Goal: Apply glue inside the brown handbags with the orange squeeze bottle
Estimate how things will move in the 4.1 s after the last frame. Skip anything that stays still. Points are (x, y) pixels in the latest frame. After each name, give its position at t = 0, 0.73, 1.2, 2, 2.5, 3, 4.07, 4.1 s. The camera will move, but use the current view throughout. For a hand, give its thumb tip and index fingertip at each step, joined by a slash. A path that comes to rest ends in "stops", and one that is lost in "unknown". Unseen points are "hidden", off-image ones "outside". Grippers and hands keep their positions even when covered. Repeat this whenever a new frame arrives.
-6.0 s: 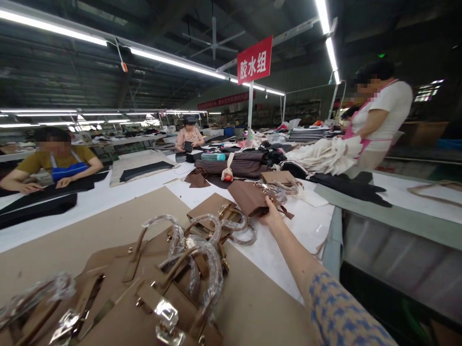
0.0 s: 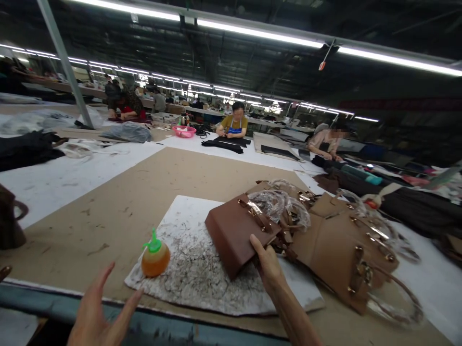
reddish-brown handbag: (238, 231) (239, 236) (239, 236) (230, 216) hidden hidden (196, 257) (194, 256)
orange squeeze glue bottle with green nozzle: (155, 258) (165, 260) (285, 290) (370, 317) (372, 317) (347, 290) (250, 205) (250, 206)
right hand: (256, 235)/(254, 231) (251, 298)/(237, 293) (303, 293)/(278, 279) (394, 319)/(343, 299) (398, 319)/(345, 299) (359, 282)/(323, 271) (265, 189)/(240, 194) (264, 190)/(239, 196)

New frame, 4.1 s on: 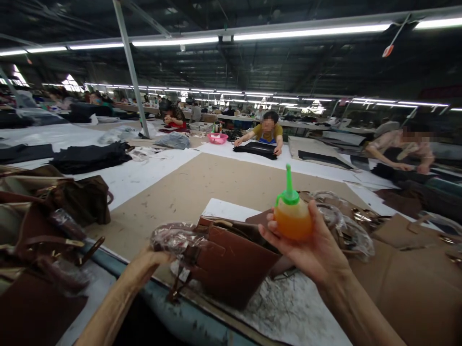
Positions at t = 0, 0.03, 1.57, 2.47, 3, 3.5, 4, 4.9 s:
reddish-brown handbag: (230, 261) (227, 260) (215, 261) (218, 259) (219, 259) (216, 272) (226, 307) (211, 336)
orange squeeze glue bottle with green nozzle: (292, 217) (293, 218) (258, 212) (260, 220) (259, 220) (366, 257) (394, 286) (393, 309)
left hand: (173, 253)/(180, 238) (173, 250)/(178, 233) (148, 222)/(148, 230) (211, 230)/(197, 218) (206, 220)/(206, 222) (236, 217)/(231, 219) (257, 241)/(253, 241) (250, 267)/(243, 261)
right hand: (311, 202)/(281, 204) (310, 203)/(279, 206) (268, 197)/(254, 197) (274, 201)/(258, 205) (276, 199)/(254, 206) (380, 255)/(355, 227) (401, 292)/(387, 250) (396, 329)/(398, 275)

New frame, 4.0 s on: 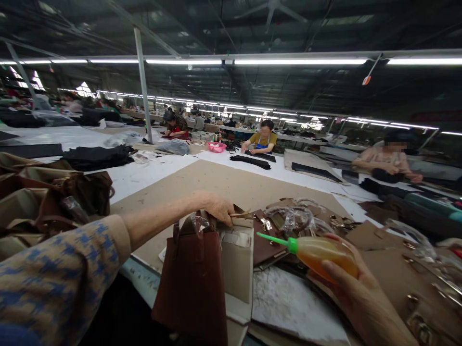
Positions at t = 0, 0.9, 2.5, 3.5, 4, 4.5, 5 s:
reddish-brown handbag: (202, 284) (185, 303) (185, 309) (189, 295) (187, 301) (191, 287) (206, 238)
orange squeeze glue bottle with green nozzle: (323, 257) (311, 265) (297, 271) (286, 343) (291, 284) (280, 340) (291, 286)
left hand: (231, 227)/(229, 229) (223, 247)/(218, 243) (223, 247)/(219, 243) (220, 245)/(218, 241) (220, 245)/(219, 241) (218, 240)/(217, 238) (215, 220)/(216, 216)
right hand: (321, 256)/(327, 234) (307, 273)/(321, 245) (300, 282)/(304, 256) (301, 345)/(286, 317) (295, 298)/(296, 268) outside/(280, 309) (303, 276)/(296, 266)

